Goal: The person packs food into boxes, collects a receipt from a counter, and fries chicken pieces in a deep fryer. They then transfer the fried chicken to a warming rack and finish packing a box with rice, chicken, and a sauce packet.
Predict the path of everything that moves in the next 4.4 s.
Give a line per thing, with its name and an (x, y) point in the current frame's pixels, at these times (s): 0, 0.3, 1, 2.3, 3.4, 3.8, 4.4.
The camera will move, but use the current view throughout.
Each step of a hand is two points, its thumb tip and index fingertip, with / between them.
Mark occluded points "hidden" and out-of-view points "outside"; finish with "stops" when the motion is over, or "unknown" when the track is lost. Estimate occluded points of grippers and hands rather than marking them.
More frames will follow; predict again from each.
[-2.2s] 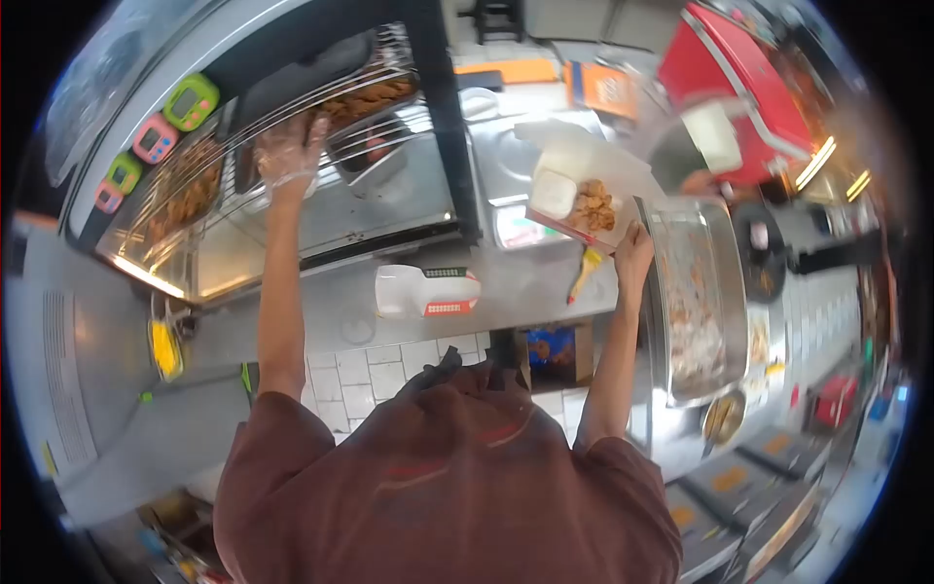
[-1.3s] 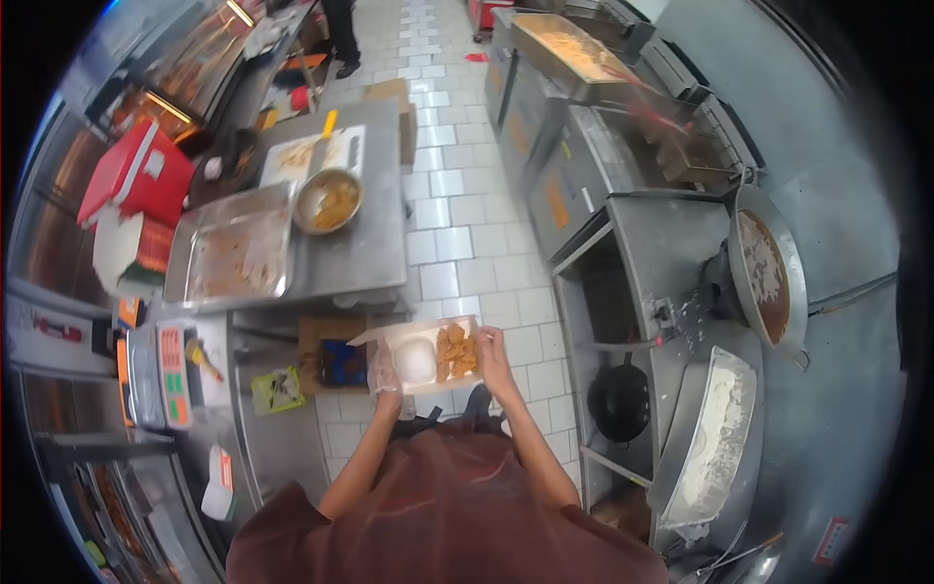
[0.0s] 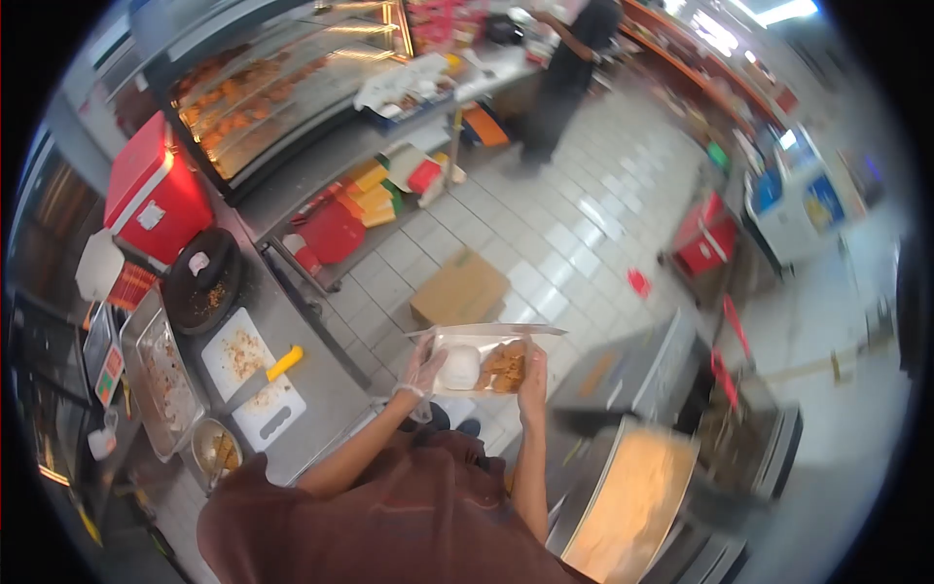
takeaway box with rice and golden fried chicken: (479, 365) (412, 253) (337, 145) (357, 130) (417, 97) (423, 102) (425, 102)
takeaway box with rice and dark glazed chicken: (391, 102) (391, 102) (391, 102) (398, 108) (445, 87) (453, 81) (453, 81)
takeaway box with rice, dark chicken and a paper slip: (429, 88) (429, 88) (429, 88) (438, 104) (476, 81) (478, 70) (478, 70)
left hand: (444, 353)/(439, 337) (391, 286)/(369, 279) (315, 168)/(310, 177) (328, 149)/(324, 157) (398, 112)/(394, 119) (401, 122)/(393, 126) (410, 181)/(417, 194)
right hand: (537, 356)/(527, 346) (446, 206)/(437, 206) (429, 98)/(428, 97) (462, 96)/(457, 92) (494, 74)/(492, 73) (496, 12)/(496, 14) (486, 12)/(487, 13)

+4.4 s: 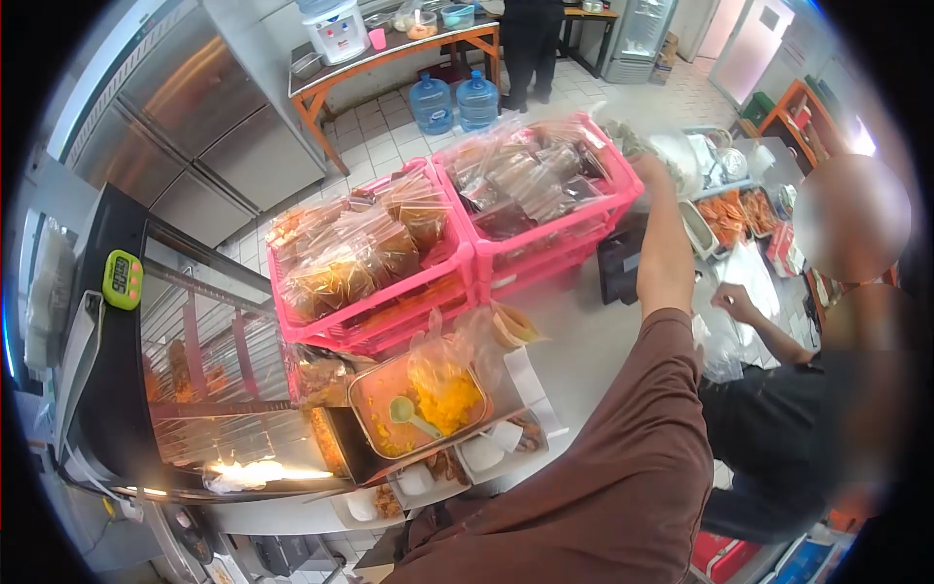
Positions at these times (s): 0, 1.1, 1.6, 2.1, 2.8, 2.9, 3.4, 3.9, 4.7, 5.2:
clear plastic sauce packet: hidden (578, 175) (428, 493) (343, 524) hidden hidden hidden hidden hidden hidden
white paper receipt: (76, 365) (76, 365) (76, 365) (76, 365) (137, 280) (148, 289) (272, 372) (400, 428) hidden hidden
left hand: (342, 562)/(353, 561) (373, 550)/(383, 549) (385, 568)/(396, 568) (402, 580)/(412, 576) outside outside outside outside outside outside
right hand: (628, 167)/(630, 163) (584, 174)/(590, 172) (433, 484)/(428, 481) (341, 520)/(336, 519) (116, 500)/(111, 489) (124, 496)/(116, 484) (348, 532)/(345, 534) (365, 521)/(358, 515) outside outside

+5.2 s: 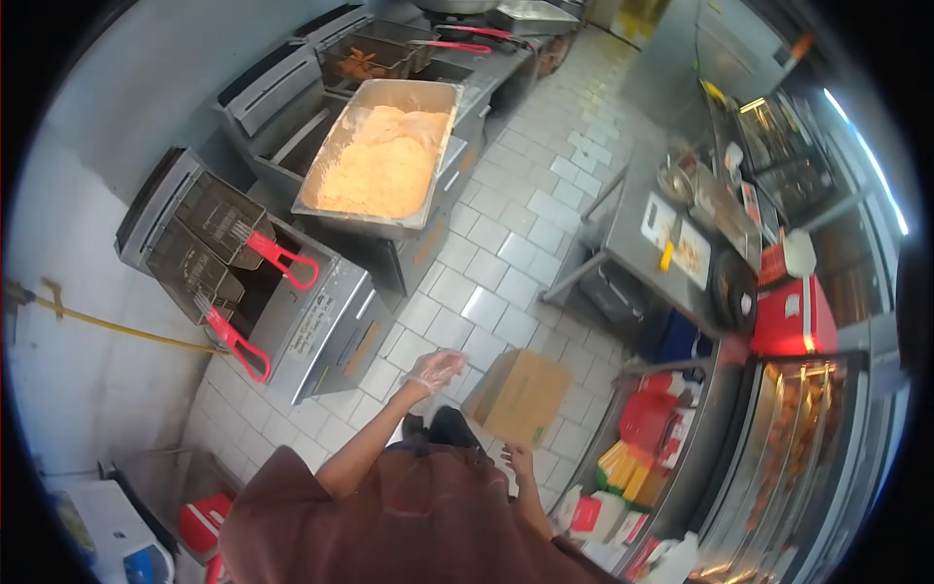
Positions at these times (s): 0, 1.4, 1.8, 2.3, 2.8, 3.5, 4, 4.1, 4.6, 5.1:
wire fryer basket with red handle: (374, 60) (377, 30) outside outside (661, 71) (694, 141) (696, 154) (694, 156) (694, 151) (689, 146)
handful of fried chicken pieces: hidden (382, 35) outside outside (660, 66) (695, 114) (686, 142) (679, 149) (690, 150) (690, 146)
handful of fried chicken pieces: hidden (364, 34) outside outside (656, 72) (703, 129) (713, 146) (713, 147) (715, 144) (712, 139)
left hand: (456, 358)/(459, 359) (430, 102)/(428, 104) (439, 80)/(436, 82) (550, 31)/(550, 33) (616, 53)/(616, 60) (707, 108)/(710, 112) (682, 151)/(683, 156) (674, 156)/(678, 163) (681, 143)/(679, 148) (680, 139)/(680, 146)
right hand: (507, 442)/(504, 444) (404, 30)/(409, 34) outside (624, 23)/(627, 33) (664, 96)/(659, 102) (685, 121)/(675, 119) (689, 120)/(680, 116) (689, 118)/(681, 113) (693, 109)/(687, 104) (687, 105)/(682, 100)

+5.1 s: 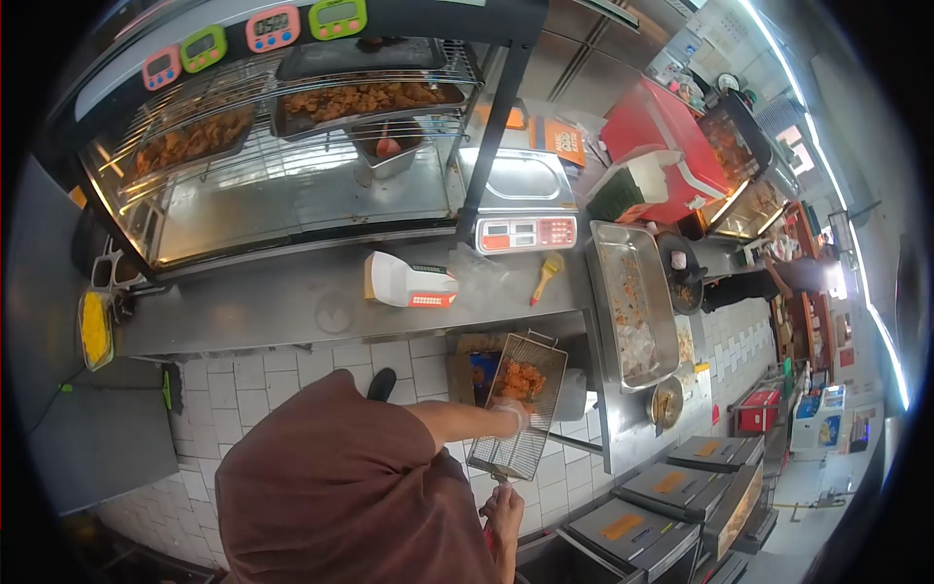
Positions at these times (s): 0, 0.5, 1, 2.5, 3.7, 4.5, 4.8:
wire fryer basket with red handle: (518, 406) (524, 423) (516, 427) (542, 435) (544, 438) (542, 439) (537, 448)
handful of fried chicken pieces: (517, 406) (411, 117) (333, 52) (346, 53) stops
handful of fried chicken pieces: (520, 383) (528, 414) (519, 418) (541, 406) (549, 409) (560, 436) (489, 180)
small handful of fried chicken pieces: hidden (540, 398) (532, 407) hidden hidden hidden (550, 426)
left hand: (510, 427)/(518, 419) (402, 106)/(407, 111) (332, 42)/(330, 37) (536, 429)/(539, 409) (544, 424)/(545, 411) (551, 445)/(550, 432) (512, 215)/(503, 194)
right hand: (511, 482)/(496, 496) (516, 487)/(501, 500) (504, 486)/(490, 496) (502, 497)/(484, 506) (505, 498)/(488, 507) stops

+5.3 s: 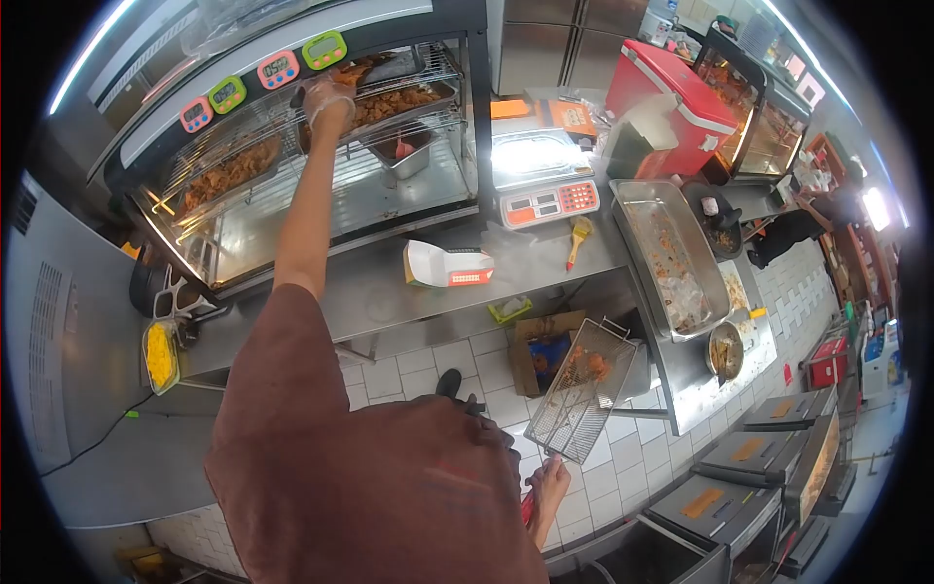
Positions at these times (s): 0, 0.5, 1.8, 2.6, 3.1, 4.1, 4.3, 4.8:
wire fryer basket with red handle: (582, 390) (584, 390) (594, 403) (589, 399) (582, 414) (579, 396) (574, 396) (573, 388)
small handful of fried chicken pieces: (593, 365) (599, 367) (523, 194) (320, 87) hidden hidden hidden hidden
left hand: (353, 86)/(337, 79) (406, 106)/(387, 98) (532, 218)/(522, 212) (313, 75)/(318, 72) (334, 183)/(331, 178) (315, 203)/(311, 201) (328, 216)/(322, 212) (319, 202)/(300, 203)
right hand: (561, 455)/(544, 468) (553, 457)/(536, 470) (570, 468)/(554, 479) (565, 460)/(549, 472) (563, 468)/(546, 478) (572, 445)/(558, 458) (572, 442)/(556, 454) (573, 434)/(559, 448)

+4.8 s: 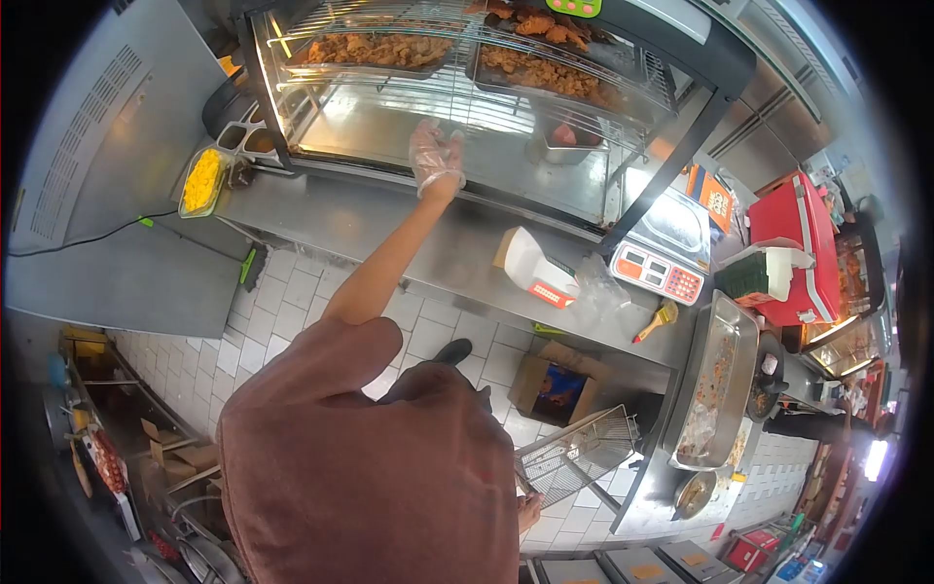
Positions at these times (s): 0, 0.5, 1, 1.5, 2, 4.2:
wire fryer basket with red handle: (575, 456) (573, 459) (568, 463) (557, 470) (558, 458) (582, 459)
sliding glass warmer door: (372, 95) (382, 93) (470, 112) (553, 125) stops
left hand: (461, 138)/(439, 126) (463, 137)/(446, 127) (562, 178)/(554, 160) (639, 217)/(636, 195) (366, 109)/(359, 103) (297, 196)/(286, 190)
right hand: (549, 494)/(530, 497) (544, 498)/(527, 502) (536, 502)/(518, 503) (523, 505)/(507, 505) (536, 495)/(519, 495) (548, 492)/(528, 495)

